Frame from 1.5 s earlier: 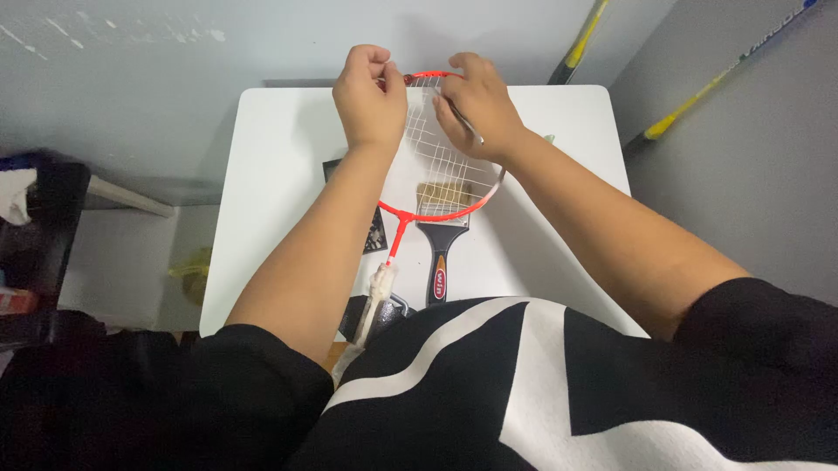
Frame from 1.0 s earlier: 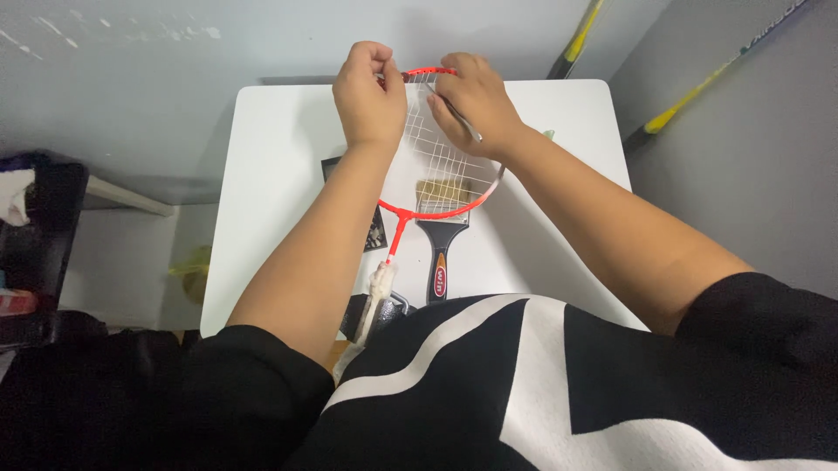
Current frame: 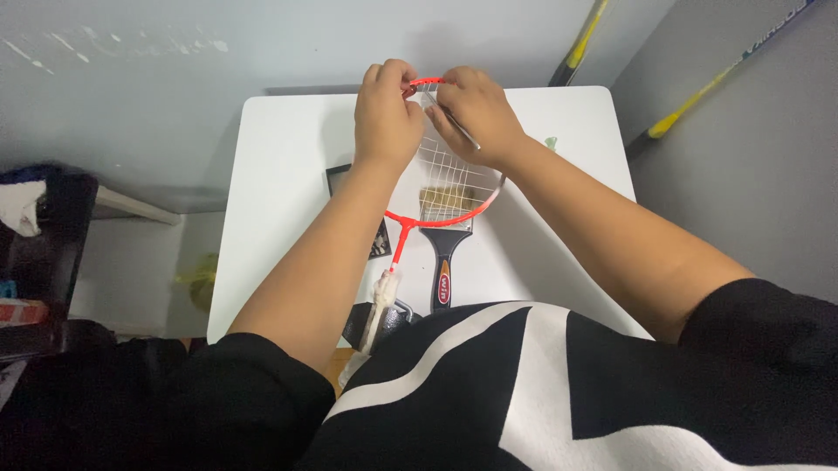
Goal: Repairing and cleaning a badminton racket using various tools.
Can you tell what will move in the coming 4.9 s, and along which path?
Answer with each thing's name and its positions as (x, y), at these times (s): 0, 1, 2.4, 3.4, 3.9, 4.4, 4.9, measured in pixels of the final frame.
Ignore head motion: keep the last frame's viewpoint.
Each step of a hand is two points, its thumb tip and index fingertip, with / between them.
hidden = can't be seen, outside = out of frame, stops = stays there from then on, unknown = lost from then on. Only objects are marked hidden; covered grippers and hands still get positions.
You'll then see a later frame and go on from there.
red-handled awl: (409, 92) (407, 95) hidden hidden (372, 150) (308, 157) (388, 174)
metal tweezers: (454, 122) (456, 126) (457, 125) (479, 116) (496, 143) (456, 227) (511, 205)
left hand: (404, 103)/(410, 77) (419, 99)/(404, 80) (423, 91)/(403, 106) (413, 85)/(394, 110) (374, 147)/(371, 151) (310, 156)/(306, 148) (387, 172)/(391, 169)
right hand: (432, 113)/(442, 108) (433, 115)/(444, 111) (434, 114)/(449, 116) (452, 103)/(468, 114) (463, 141)/(476, 151) (420, 226)/(437, 230) (483, 184)/(493, 194)

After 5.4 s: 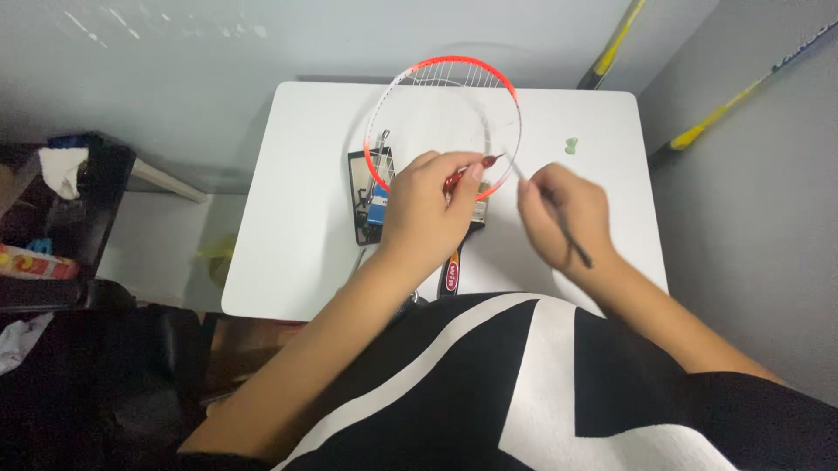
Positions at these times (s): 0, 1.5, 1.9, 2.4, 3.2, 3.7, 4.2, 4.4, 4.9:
red-handled awl: (469, 171) (482, 184) (485, 185) (489, 185) hidden hidden (487, 189) (490, 188) hidden
metal tweezers: (551, 213) (558, 218) (555, 220) (549, 222) (544, 224) (542, 225) (538, 225) (537, 225) (543, 229)
left hand: (478, 169)/(479, 158) (476, 193)/(477, 180) (480, 201)/(480, 183) (482, 205)/(481, 188) (484, 213)/(485, 187) (486, 213)/(491, 187) (490, 216)/(491, 195) (498, 221)/(491, 211) (497, 214)/(502, 167)
right hand: (525, 185)/(530, 194) (531, 201)/(537, 211) (529, 200)/(535, 210) (528, 198)/(530, 209) (526, 201)/(527, 211) (523, 201)/(528, 214) (517, 200)/(523, 212) stops

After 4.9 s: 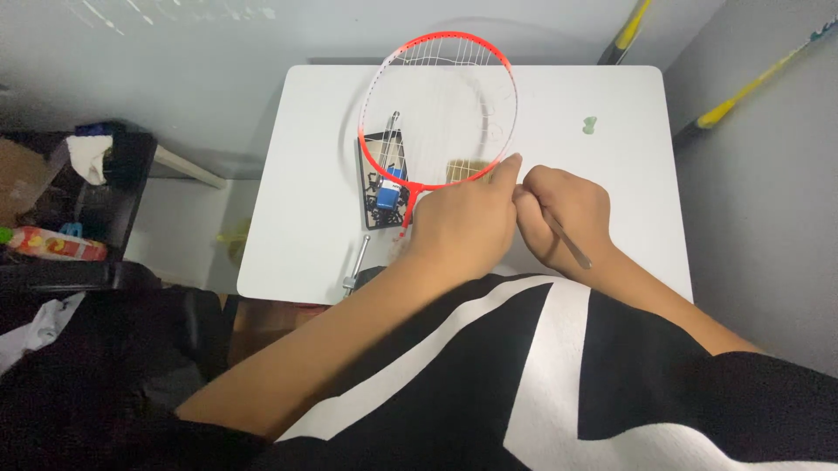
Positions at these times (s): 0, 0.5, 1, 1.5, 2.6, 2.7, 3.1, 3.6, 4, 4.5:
red-handled awl: hidden hidden hidden hidden (489, 190) (487, 187) (500, 173) (471, 202) stops
left hand: (503, 205)/(509, 156) (496, 205)/(503, 173) (494, 213)/(502, 180) (489, 220)/(495, 169) (500, 195)/(472, 234) (495, 187)/(474, 233) (499, 174)/(493, 226) (477, 203)/(459, 244) stops

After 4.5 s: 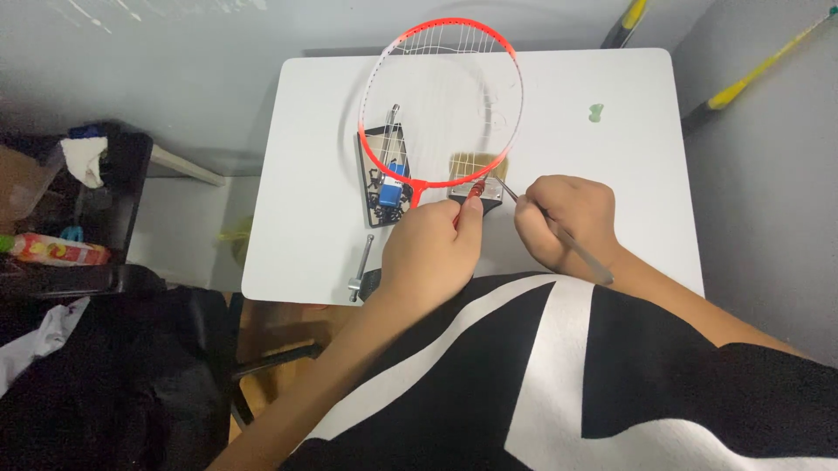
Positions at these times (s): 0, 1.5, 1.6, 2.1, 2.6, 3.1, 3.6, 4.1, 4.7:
red-handled awl: (470, 199) (477, 201) (476, 200) (477, 202) (479, 198) (481, 194) (479, 188) (484, 189) (424, 219)
left hand: (477, 201)/(460, 242) (487, 207)/(468, 237) (487, 199)/(470, 235) (487, 205)/(469, 239) (487, 201)/(469, 239) (491, 199)/(474, 230) (483, 194)/(474, 229) (492, 192)/(485, 224) (433, 227)/(421, 254)
right hand: (527, 200)/(533, 209) (518, 203)/(525, 212) (519, 202)/(525, 211) (513, 205)/(523, 221) (524, 205)/(533, 222) (517, 202)/(530, 220) (517, 194)/(519, 211) (514, 192)/(518, 217) (517, 212)/(526, 223)

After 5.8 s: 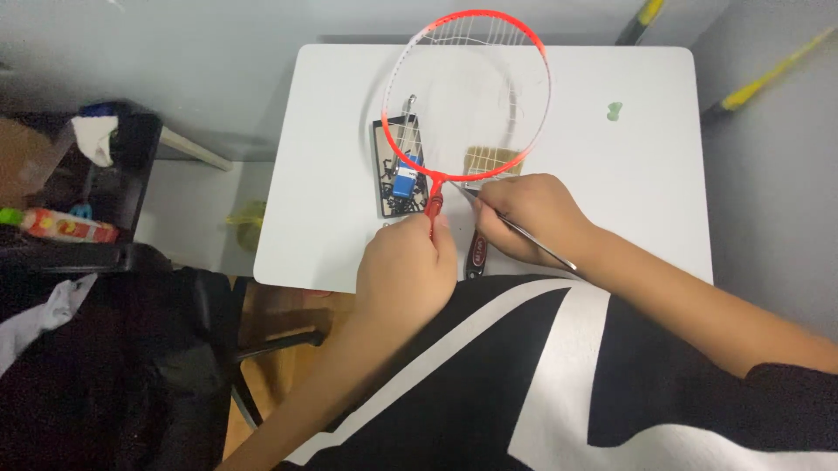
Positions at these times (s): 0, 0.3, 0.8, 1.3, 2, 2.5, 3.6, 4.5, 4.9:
metal tweezers: (513, 226) (510, 228) (502, 226) (498, 228) (504, 222) (506, 220) (492, 220) (482, 221) (482, 197)
left hand: (444, 219)/(433, 248) (441, 222)/(430, 246) (439, 224)/(428, 247) (439, 221)/(427, 246) (438, 216)/(424, 246) (438, 215)/(427, 245) (441, 206)/(426, 236) stops
right hand: (477, 212)/(494, 218) (477, 217)/(496, 224) (472, 219)/(489, 225) (470, 219)/(483, 224) (469, 204)/(484, 227) (470, 204)/(484, 226) (461, 209)/(474, 217) (451, 210)/(464, 216) (462, 180)/(466, 215)

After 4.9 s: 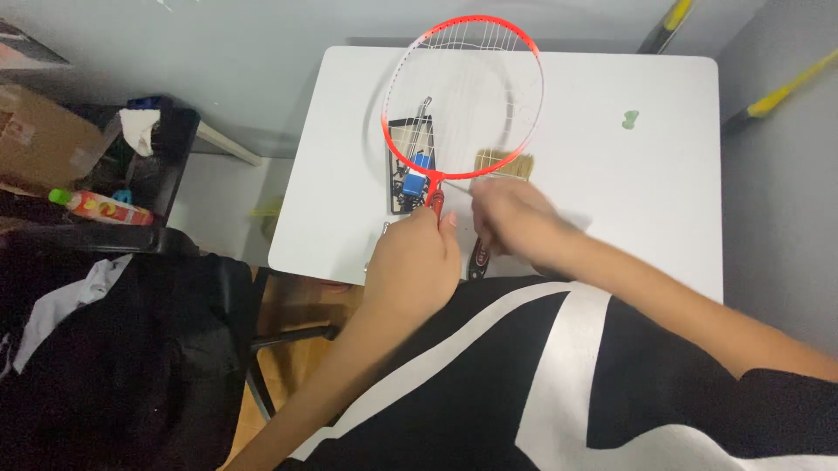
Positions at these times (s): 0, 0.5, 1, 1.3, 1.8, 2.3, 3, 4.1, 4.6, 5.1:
red-handled awl: (437, 207) (437, 207) (441, 208) (432, 218) (426, 217) (455, 193) (423, 76) (426, 70) (430, 69) (434, 70)
metal tweezers: (498, 203) (523, 194) (513, 217) (553, 186) (528, 227) (538, 220) (473, 76) (463, 85) stops
left hand: (451, 216)/(436, 237) (454, 218)/(435, 239) (456, 217)/(436, 240) (446, 221)/(429, 248) (441, 217)/(422, 244) (465, 198)/(443, 223) (428, 83)/(420, 106) (431, 85)/(425, 109) (439, 76)/(428, 103) (429, 107)/(424, 109)
right hand: (478, 184)/(481, 220) (477, 189)/(484, 223) (482, 211)/(496, 214) (510, 162)/(511, 188) (491, 207)/(511, 230) (493, 196)/(514, 218) (445, 59)/(465, 75) (440, 72)/(455, 88) (441, 78)/(455, 93) (445, 79)/(458, 96)

